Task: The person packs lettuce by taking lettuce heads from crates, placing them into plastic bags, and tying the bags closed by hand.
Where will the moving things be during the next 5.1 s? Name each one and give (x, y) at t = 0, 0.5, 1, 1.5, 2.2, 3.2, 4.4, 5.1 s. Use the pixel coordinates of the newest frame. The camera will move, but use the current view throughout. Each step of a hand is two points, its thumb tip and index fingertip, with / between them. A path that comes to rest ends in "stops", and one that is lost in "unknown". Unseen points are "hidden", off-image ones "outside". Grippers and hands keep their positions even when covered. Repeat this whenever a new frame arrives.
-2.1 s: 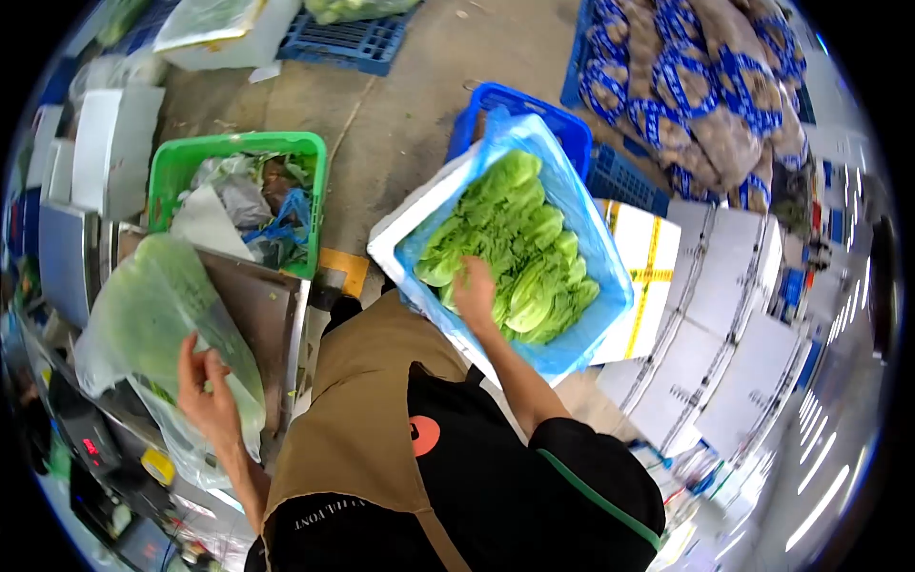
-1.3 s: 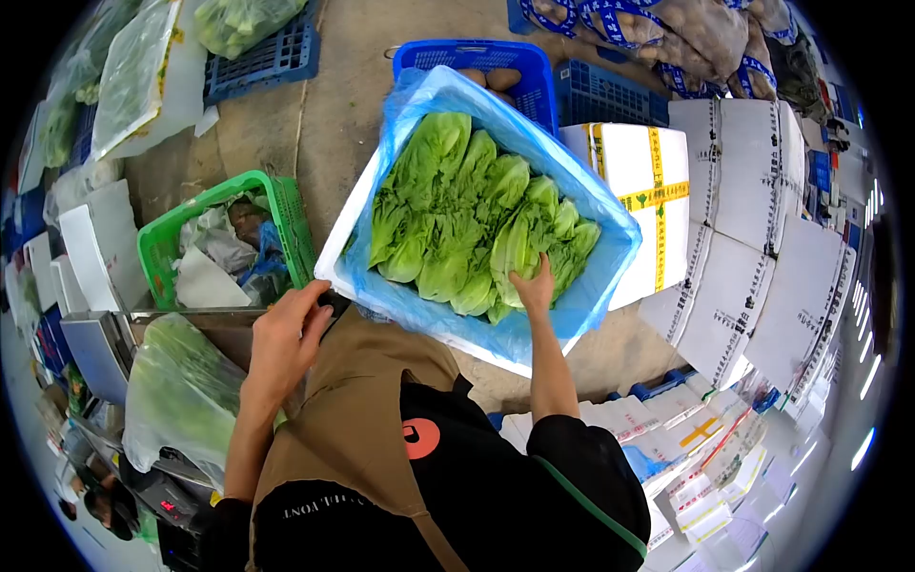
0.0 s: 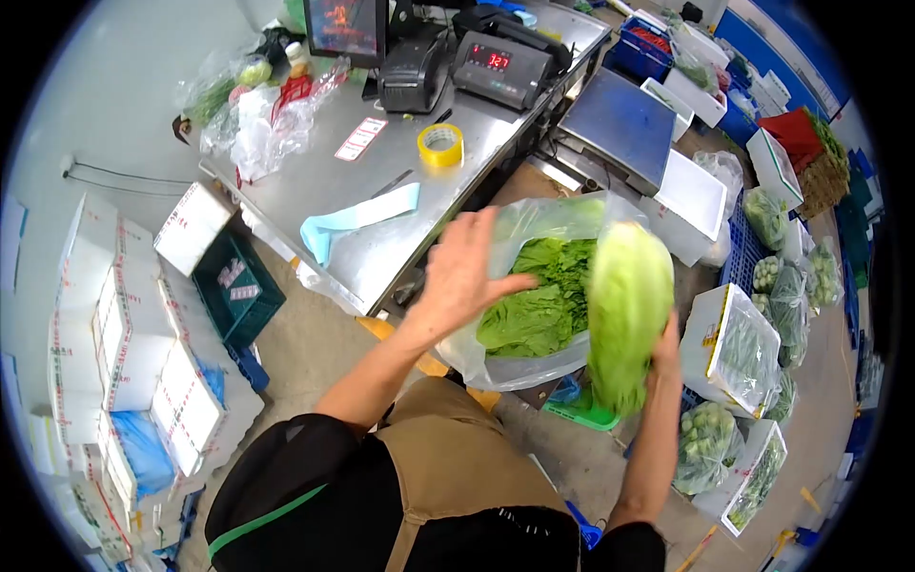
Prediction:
translucent plastic bag: (532, 293) (530, 253) (535, 252) (550, 310) (546, 304) (550, 299) (551, 292) (555, 289)
pale romaine lettuce head: (629, 315) (527, 287) (507, 289) hidden hidden hidden hidden hidden
green lettuce head: (556, 555) (556, 555) (556, 555) (556, 555) (550, 554) (566, 256) (612, 320) hidden
left hand: (524, 289)/(495, 221) (431, 232)/(447, 229) (433, 227)/(449, 221) (440, 231)/(443, 219) (487, 218)/(496, 225) (463, 248)/(484, 253) (455, 242)/(459, 234) (581, 565)/(588, 565)
right hand: (637, 335)/(637, 287) (511, 285)/(498, 253) (473, 291)/(471, 260) (568, 429)/(583, 422) (570, 557)/(555, 571) (506, 242)/(491, 236) (724, 388)/(742, 379) (522, 571)/outside

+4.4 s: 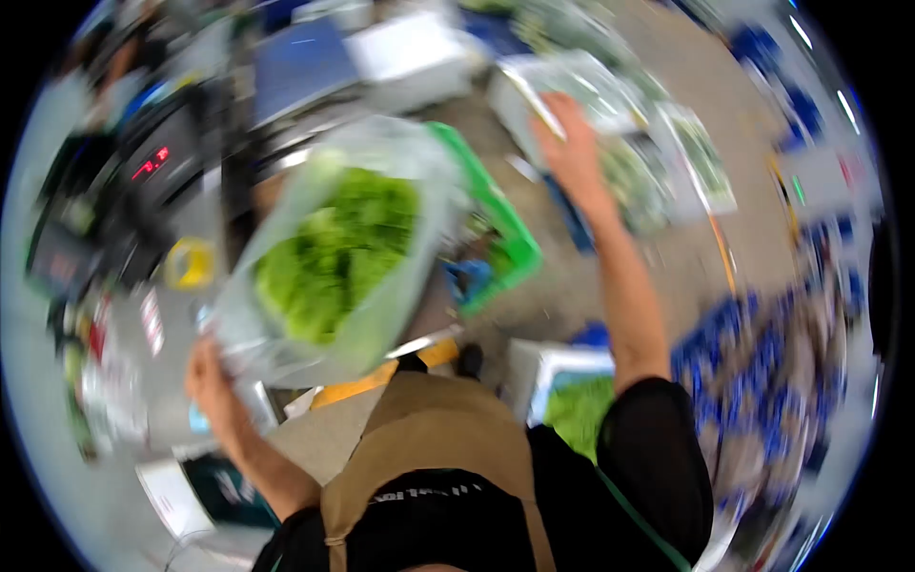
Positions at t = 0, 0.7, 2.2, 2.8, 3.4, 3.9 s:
bunch of lettuce heads: hidden (607, 415) (608, 435) (651, 263) (350, 271) (363, 214)
left hand: (206, 343)/(208, 330) (628, 381)/(634, 372) (603, 428)/(626, 407) (706, 299)/(667, 181) (339, 219)/(325, 220) (365, 161)/(359, 140)
right hand: (530, 131)/(536, 105) (620, 403)/(622, 417) (620, 443)/(625, 443) (706, 245)/(689, 221) (375, 218)/(370, 228) (395, 154)/(414, 171)

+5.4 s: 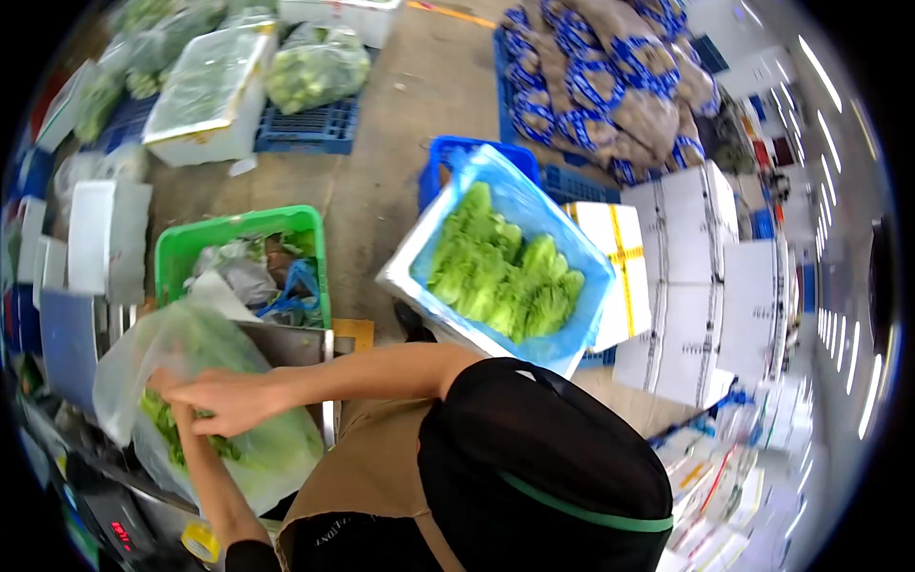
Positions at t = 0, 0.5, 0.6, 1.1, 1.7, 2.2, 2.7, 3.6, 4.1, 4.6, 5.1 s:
translucent plastic bag: (207, 400) (197, 394) (197, 394) (197, 394) (197, 394) (197, 394) (197, 394) (197, 394) (195, 437) (208, 431) (216, 408)
bunch of lettuce heads: (550, 272) (555, 261) (555, 260) (561, 254) (563, 262) (560, 267) (329, 462) (174, 430) (184, 459) (197, 476) (191, 463)
left hand: (175, 342)/(157, 343) (133, 414)/(123, 424) (233, 293)/(215, 282) (552, 255)/(529, 234) (551, 275)/(544, 248) (555, 266)/(549, 235) (208, 369)/(216, 312) (138, 404)/(134, 401) (293, 522)/(291, 528) (216, 485)/(208, 478) (237, 457)/(227, 450)
right hand: (201, 424)/(180, 397) (545, 251)/(560, 251) (547, 253)/(559, 251) (551, 257)/(559, 254) (571, 277)/(579, 257) (573, 266)/(581, 241) (355, 298)/(313, 304) (147, 357)/(149, 369) (156, 411)/(161, 377) (191, 452)/(170, 421) (208, 460)/(176, 450)

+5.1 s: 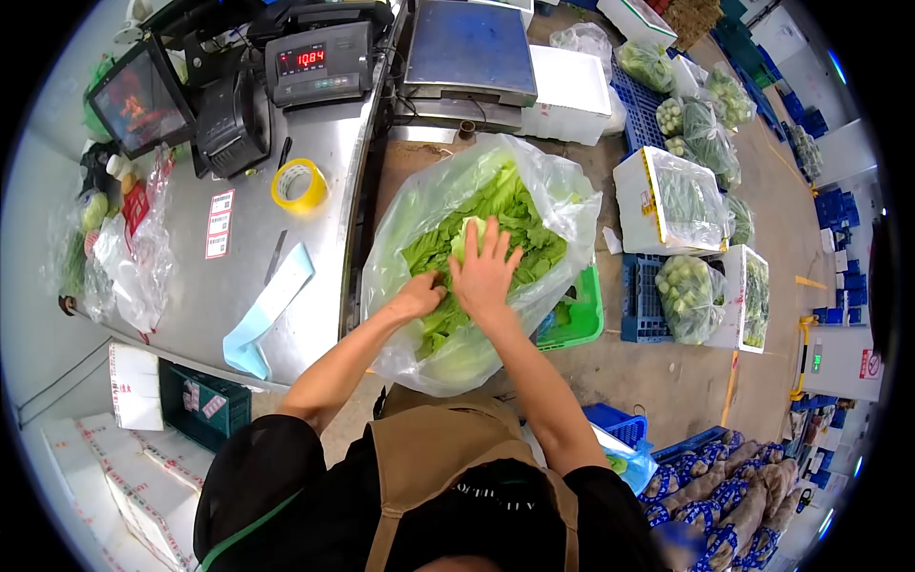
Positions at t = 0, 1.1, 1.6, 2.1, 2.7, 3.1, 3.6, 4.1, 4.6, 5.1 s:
translucent plastic bag: (476, 260) (477, 237) stops
large bunch of lettuce heads: hidden (554, 492) (551, 482) (553, 478) (563, 489) (569, 492) (579, 501) (707, 434) (442, 218) (473, 297)
left hand: (444, 291)/(440, 271) (587, 479)/(588, 472) (555, 472)/(550, 456) (554, 467)/(556, 447) (573, 480)/(565, 469) (583, 473)/(569, 471) (592, 491)/(576, 487) (680, 486)/(689, 424) (345, 275)/(345, 216) (409, 316)/(391, 287)
right hand: (456, 261)/(475, 225) (533, 509)/(534, 516) (531, 491)/(517, 509) (530, 491)/(520, 510) (546, 508)/(540, 514) (559, 520)/(544, 513) (573, 513)/(563, 509) (662, 490)/(672, 470) (476, 313)/(505, 280) (485, 372)/(521, 355)

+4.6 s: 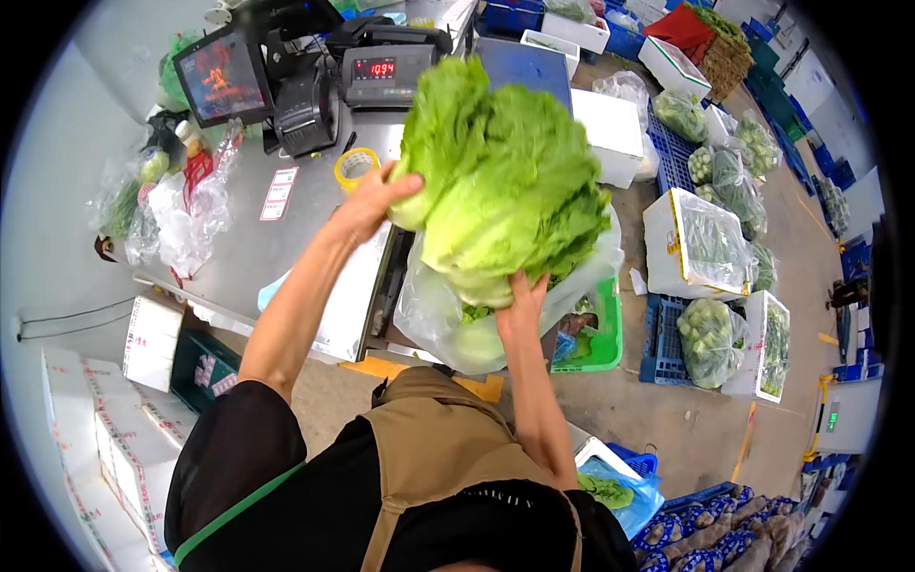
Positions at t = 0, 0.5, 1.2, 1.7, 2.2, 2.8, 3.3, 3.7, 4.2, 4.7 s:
translucent plastic bag: (493, 286) (493, 286) (490, 245) (491, 232) (511, 254) (514, 256) (515, 251) (527, 245) stops
large bunch of lettuce heads: (500, 186) (511, 281) (489, 268) (494, 248) (511, 242) stops
long leafy lettuce head: hidden hidden hidden hidden hidden hidden hidden (609, 503) (593, 481) (585, 468)
left hand: (428, 185)/(425, 165) (456, 274)/(440, 259) (389, 318)/(393, 301) (382, 285)/(378, 272) (425, 282)/(411, 265) (426, 257)/(410, 229) (446, 271)/(449, 252) (608, 438)/(626, 429) (568, 487)/(591, 466) (569, 478)/(587, 459)
right hand: (517, 272)/(543, 258) (514, 345)/(548, 341) (473, 325)/(507, 320) (422, 269)/(426, 235) (545, 223)/(553, 196) (633, 191)/(633, 195) (657, 206)/(655, 210) (614, 460)/(619, 460) (551, 513)/(547, 521) (524, 554)/outside

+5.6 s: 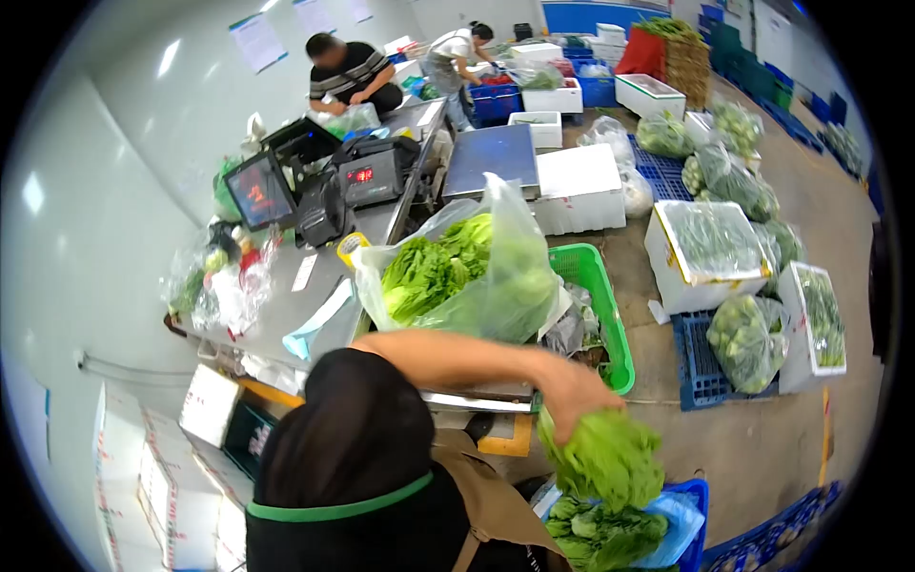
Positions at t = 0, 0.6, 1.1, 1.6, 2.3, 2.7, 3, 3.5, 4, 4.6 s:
translucent plastic bag: (460, 272) (460, 272) (472, 296) (450, 263) (463, 274) hidden hidden hidden (480, 288) (466, 284)
long leafy lettuce head: (603, 455) (426, 249) (444, 258) hidden hidden hidden hidden hidden hidden hidden
broad leafy lettuce head: (608, 532) (630, 389) (581, 310) (420, 240) (453, 266) hidden hidden hidden hidden (451, 259)
small loose lettuce piece: hidden hidden (558, 445) (558, 445) (558, 445) (558, 445) (568, 447) (577, 449) (584, 339) (584, 339)
left hand: (557, 440)/(613, 410) (405, 190)/(435, 191) (530, 258)/(536, 258) (502, 182)/(526, 177) (491, 252)/(483, 220) unknown
right hand: (642, 523)/(666, 540) (607, 406)/(651, 410) (557, 293)/(604, 281) (467, 249)/(428, 224) (559, 290)/(560, 272) (554, 439)/(558, 440) (555, 432)/(559, 439) (569, 438)/(577, 443) (609, 431)/(623, 426) (643, 510)/(649, 520)

